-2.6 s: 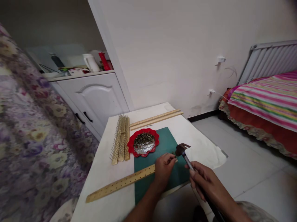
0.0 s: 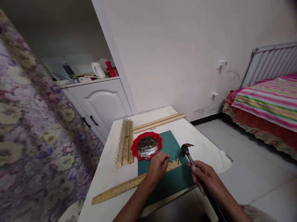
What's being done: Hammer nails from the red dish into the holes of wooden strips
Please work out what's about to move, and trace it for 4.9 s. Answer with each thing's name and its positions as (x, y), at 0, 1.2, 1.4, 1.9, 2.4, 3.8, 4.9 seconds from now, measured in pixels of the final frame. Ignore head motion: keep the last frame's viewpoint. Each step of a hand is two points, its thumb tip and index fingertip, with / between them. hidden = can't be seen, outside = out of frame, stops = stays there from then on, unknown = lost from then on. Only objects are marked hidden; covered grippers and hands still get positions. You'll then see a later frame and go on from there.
claw hammer: (195, 169) (184, 171) (184, 171) (192, 168) (193, 165) (195, 166) (188, 173)
left hand: (167, 159)/(171, 161) (172, 161)/(172, 164) (172, 161)/(172, 164) (170, 170)/(171, 162) (165, 158)/(166, 155) (173, 161)/(173, 162) (174, 163)/(175, 166)
right hand: (191, 165)/(188, 168) (181, 170)/(179, 172) (180, 170)/(179, 172) (187, 165)/(184, 166) (189, 164)/(186, 166) (191, 163)/(188, 165) (185, 174)/(187, 182)

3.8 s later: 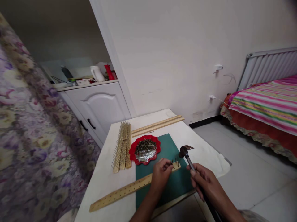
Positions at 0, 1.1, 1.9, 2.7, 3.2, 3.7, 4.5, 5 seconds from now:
claw hammer: (194, 171) (187, 178) (189, 173) (188, 173) (187, 170) (186, 173) (188, 173) (183, 175)
metal nail: hidden hidden hidden hidden (155, 149) (175, 178) (167, 165) (167, 164)
left hand: (172, 166)/(172, 167) (172, 167)/(173, 171) (148, 149)/(150, 150) (149, 145)/(150, 148) (155, 153)/(159, 152) (176, 179)/(175, 180) (167, 165)/(168, 168) (168, 165)/(169, 168)
right hand: (189, 168)/(187, 170) (184, 180)/(186, 188) (185, 172)/(183, 176) (184, 173)/(183, 178) (180, 171)/(181, 170) (179, 174)/(180, 171) (181, 170)/(182, 170) (179, 172)/(178, 176)

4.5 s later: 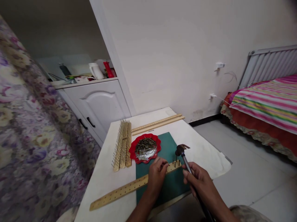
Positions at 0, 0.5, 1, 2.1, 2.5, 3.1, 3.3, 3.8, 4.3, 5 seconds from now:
claw hammer: (189, 171) (184, 174) (181, 176) (183, 172) (184, 171) (184, 171) (186, 170) (188, 171) stops
metal nail: hidden hidden hidden hidden hidden hidden (152, 141) (179, 175) (170, 171) (169, 167)
left hand: (168, 164)/(169, 166) (169, 164)/(170, 166) (168, 165)/(168, 168) (155, 141)/(155, 145) (154, 142)/(154, 144) (154, 142)/(154, 143) (154, 142)/(155, 143) (178, 175)/(176, 176) (171, 174)/(173, 176) (170, 168)/(172, 169)
right hand: (182, 169)/(183, 169) (180, 171)/(179, 175) (177, 175)/(178, 183) (179, 171)/(180, 181) (180, 171)/(181, 180) (180, 170)/(180, 178) (179, 169)/(179, 170) (181, 168)/(181, 169) (182, 168)/(182, 170) (184, 169)/(183, 172)

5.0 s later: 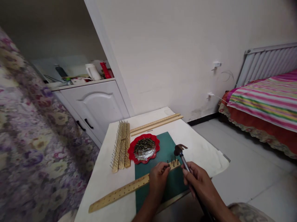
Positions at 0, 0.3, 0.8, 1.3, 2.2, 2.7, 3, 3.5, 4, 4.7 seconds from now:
claw hammer: (188, 171) (184, 176) (183, 179) (190, 168) hidden hidden (198, 161) (197, 169) (191, 168) (175, 177)
metal nail: (149, 130) (149, 130) (149, 130) (149, 130) (151, 129) (154, 125) (156, 121) (160, 161) (164, 163) (161, 164)
left hand: (169, 167)/(171, 169) (169, 168)/(171, 170) (169, 168)/(171, 170) (161, 175)/(165, 169) (150, 130)/(150, 130) (154, 128)/(153, 126) (154, 125)/(156, 126) (165, 162)/(165, 162) (166, 164)/(167, 167) (164, 166)/(164, 169)
right hand: (183, 168)/(182, 172) (182, 174)/(180, 180) (180, 178)/(182, 189) (187, 165)/(184, 168) unknown

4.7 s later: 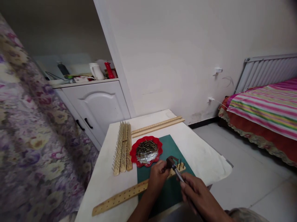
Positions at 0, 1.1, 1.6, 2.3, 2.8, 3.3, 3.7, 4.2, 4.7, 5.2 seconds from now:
claw hammer: (182, 181) (190, 174) (189, 171) (191, 171) (190, 177) (192, 175) (194, 175) (188, 182) (185, 187) (195, 176)
metal nail: hidden hidden hidden hidden (185, 187) (178, 178) (171, 175) (171, 175) (169, 175) (174, 173)
left hand: (168, 169)/(168, 173) (161, 167)/(164, 165) unknown
right hand: (179, 182)/(180, 189) (187, 169)/(184, 173) (186, 168)/(186, 177) (186, 168)/(187, 176) (183, 176)/(183, 174) (187, 170)/(185, 172) (188, 172)/(187, 174) (185, 181)/(183, 185) (182, 189)/(185, 197) (192, 175)/(188, 176)

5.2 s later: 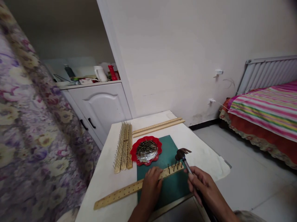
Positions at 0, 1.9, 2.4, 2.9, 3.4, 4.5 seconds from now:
claw hammer: (191, 174) (187, 171) (185, 174) (189, 171) (188, 172) (181, 178)
metal nail: hidden (150, 147) (177, 180) (165, 167) stops
left hand: (161, 180)/(165, 172) (150, 149)/(153, 150) (174, 180)/(172, 179) (164, 167)/(163, 169) (166, 167)/(167, 170) (167, 168)/(169, 169)
right hand: (188, 172)/(184, 175) (181, 168)/(180, 170) (177, 175)/(178, 173) (182, 169)/(182, 169) (182, 171)/(182, 172) (176, 177)/(174, 179)

